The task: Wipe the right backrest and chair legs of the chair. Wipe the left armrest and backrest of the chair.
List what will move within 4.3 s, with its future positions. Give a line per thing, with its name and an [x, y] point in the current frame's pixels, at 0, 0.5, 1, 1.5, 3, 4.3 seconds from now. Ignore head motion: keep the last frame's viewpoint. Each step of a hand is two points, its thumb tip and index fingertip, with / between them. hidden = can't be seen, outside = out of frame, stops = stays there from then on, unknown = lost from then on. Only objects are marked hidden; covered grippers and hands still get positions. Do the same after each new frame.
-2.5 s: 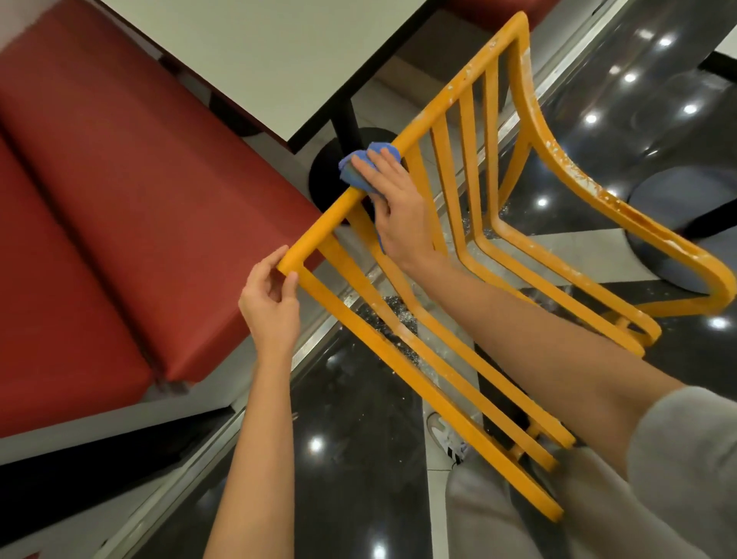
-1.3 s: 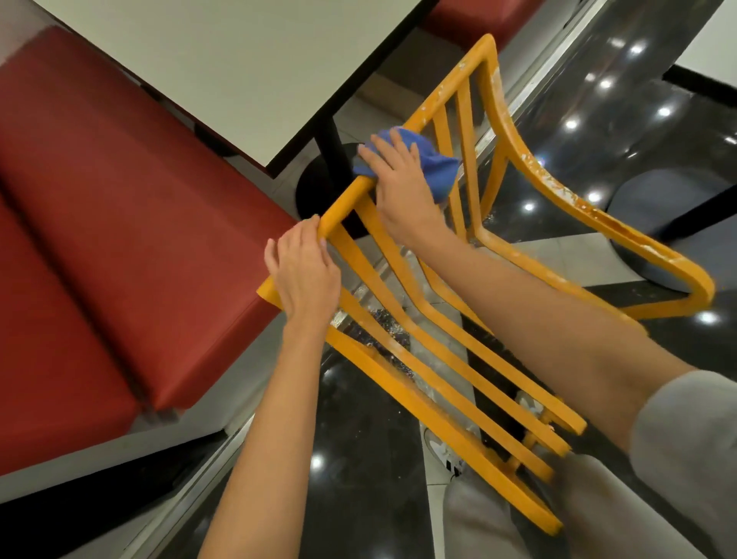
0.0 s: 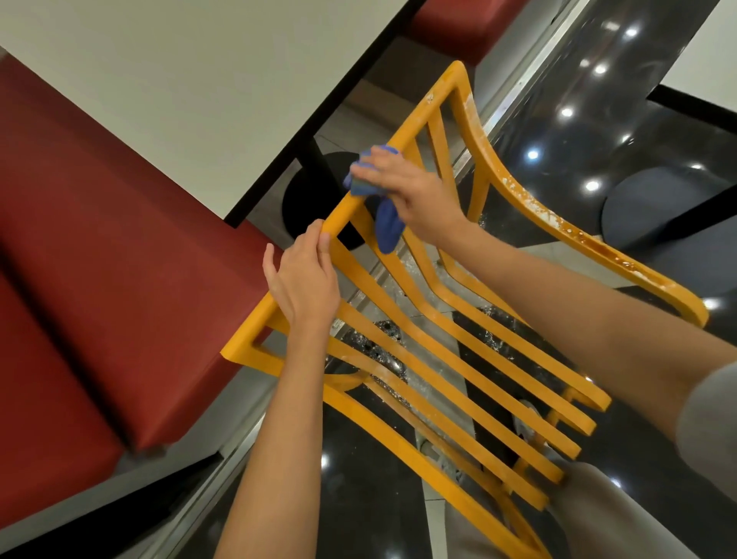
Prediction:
blue cleaning cloth: [378, 190] [349, 191] [294, 287] [301, 278] [299, 313] [321, 381]
left hand: [318, 232]/[318, 222] [317, 236]/[316, 220] [261, 314]/[258, 299] [264, 316]/[259, 299] [275, 350]/[256, 327] [298, 388]/[314, 380]
right hand: [392, 193]/[363, 170] [362, 208]/[338, 188] [306, 292]/[262, 283] [313, 282]/[272, 267] [290, 291]/[270, 259] [308, 354]/[318, 359]

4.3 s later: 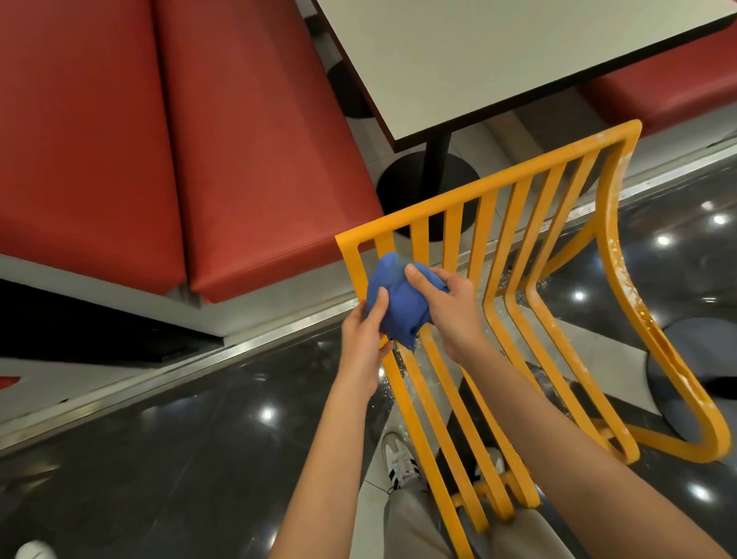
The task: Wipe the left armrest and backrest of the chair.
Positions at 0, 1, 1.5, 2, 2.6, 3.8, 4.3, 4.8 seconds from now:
blue cleaning cloth: [402, 297] [341, 228] [332, 272] [352, 262] [353, 257] [374, 333] [384, 360] [396, 396]
left hand: [385, 291]/[388, 298] [354, 228]/[338, 225] [342, 272]/[331, 264] [338, 255]/[323, 244] [346, 254]/[329, 237] [368, 329]/[356, 315] [376, 356]/[371, 350] [390, 394]/[386, 386]
right hand: [410, 269]/[408, 281] [406, 218]/[408, 197] [387, 243]/[367, 216] [381, 239]/[366, 217] [380, 234]/[366, 213] [395, 344]/[393, 341] [395, 358]/[395, 353] [394, 374]/[396, 361]

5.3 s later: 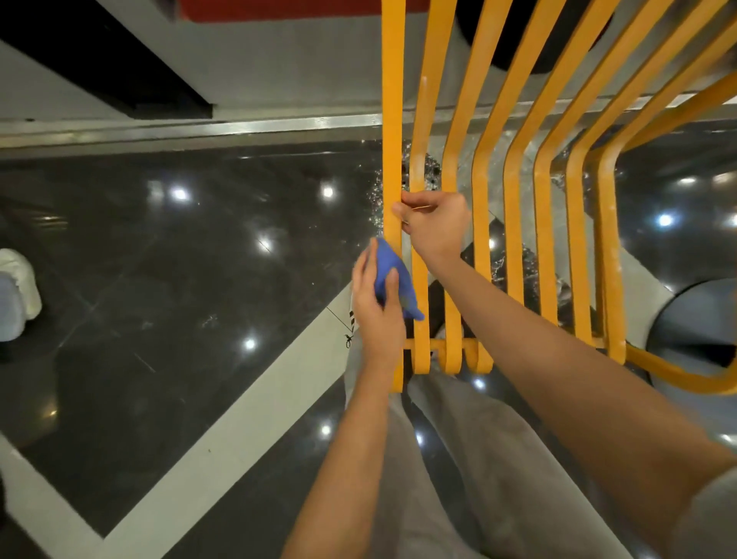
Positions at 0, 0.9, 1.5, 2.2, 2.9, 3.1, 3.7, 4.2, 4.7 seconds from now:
blue cleaning cloth: [395, 277] [398, 260] [379, 244] outside outside outside outside outside outside
left hand: [391, 266]/[375, 242] [396, 253]/[375, 227] [349, 232]/[365, 216] outside outside outside outside outside outside
right hand: [395, 204]/[402, 198] [397, 206]/[405, 200] [418, 213]/[400, 219] outside outside outside outside outside outside

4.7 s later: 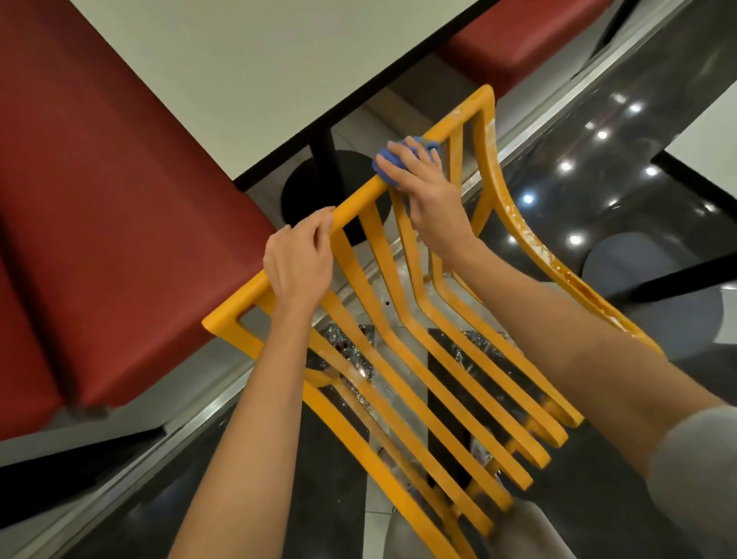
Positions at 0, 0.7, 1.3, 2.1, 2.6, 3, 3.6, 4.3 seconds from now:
blue cleaning cloth: [401, 160] [451, 140] [452, 108] [445, 129] [452, 123] [457, 123] [401, 179] [476, 108]
left hand: [322, 211]/[330, 202] [320, 206]/[330, 204] [321, 214]/[334, 217] [322, 213]/[332, 211] [322, 213]/[331, 212] [320, 213]/[330, 208] [307, 261]/[320, 204] [313, 250]/[325, 205]
right hand: [407, 188]/[384, 160] [462, 144]/[439, 107] [419, 139]/[404, 136] [426, 99]/[432, 114] [451, 118]/[448, 88] [459, 123]/[487, 92] [399, 173]/[412, 143] [485, 96]/[502, 75]

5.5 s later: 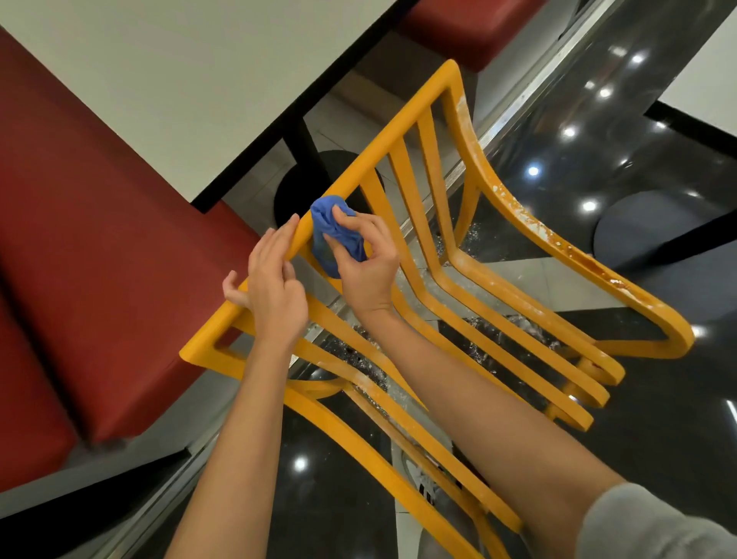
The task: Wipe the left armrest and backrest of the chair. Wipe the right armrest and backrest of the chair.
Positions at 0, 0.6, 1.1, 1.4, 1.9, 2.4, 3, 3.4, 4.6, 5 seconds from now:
blue cleaning cloth: [334, 232] [430, 123] [448, 91] [463, 132] [471, 142] [475, 149] [466, 127] [457, 116] [494, 170] [519, 201]
left hand: [276, 272]/[291, 213] [336, 200]/[322, 181] [431, 90]/[440, 72] [431, 82]/[440, 55] [433, 84]/[445, 52] [428, 86]/[445, 53] [425, 88]/[446, 53] [426, 90]/[436, 56] [405, 118]/[452, 51] [403, 117]/[453, 49]
right hand: [335, 238]/[341, 214] [437, 119]/[447, 97] [454, 82]/[468, 48] [474, 119]/[485, 96] [473, 123]/[483, 101] [482, 124]/[485, 113] [472, 111]/[467, 91] [467, 95]/[454, 89] [489, 181]/[497, 157] [513, 209]/[522, 184]

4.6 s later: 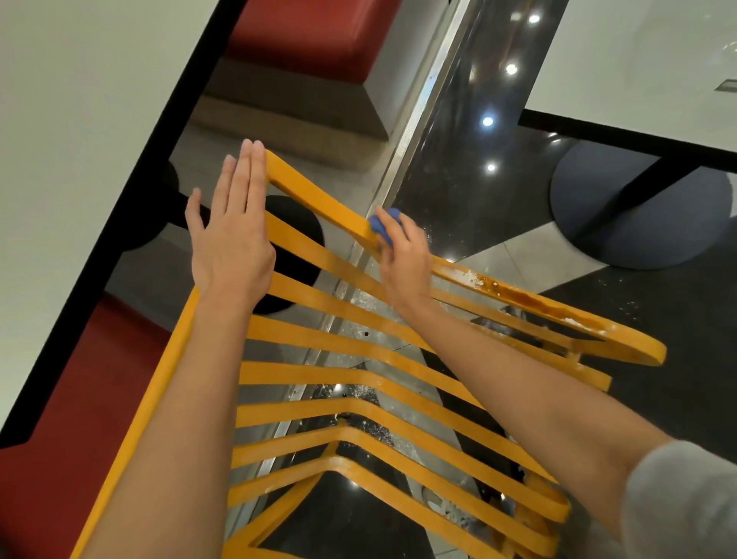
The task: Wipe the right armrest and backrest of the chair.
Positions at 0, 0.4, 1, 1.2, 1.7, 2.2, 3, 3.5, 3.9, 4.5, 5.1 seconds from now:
blue cleaning cloth: [383, 225] [424, 246] [406, 245] [319, 201] [335, 213] [435, 264] [454, 262] [424, 260] [460, 268] [443, 269] [423, 265]
left hand: [239, 227]/[251, 144] [235, 228]/[251, 142] [240, 213]/[251, 139] [243, 209]/[252, 142] [245, 203]/[252, 143] [247, 203]/[250, 143] [246, 203]/[242, 142] [385, 252]/[396, 230] [381, 253]/[394, 231] [386, 251]/[396, 234] [384, 243]/[394, 229]
right hand: [382, 238]/[382, 209] [421, 257]/[420, 227] [395, 257]/[393, 228] [310, 203]/[309, 175] [332, 222]/[323, 191] [424, 282]/[414, 255] [448, 287]/[435, 261] [426, 279]/[413, 250] [452, 289]/[442, 263] [450, 284]/[438, 262] [435, 278]/[415, 257]

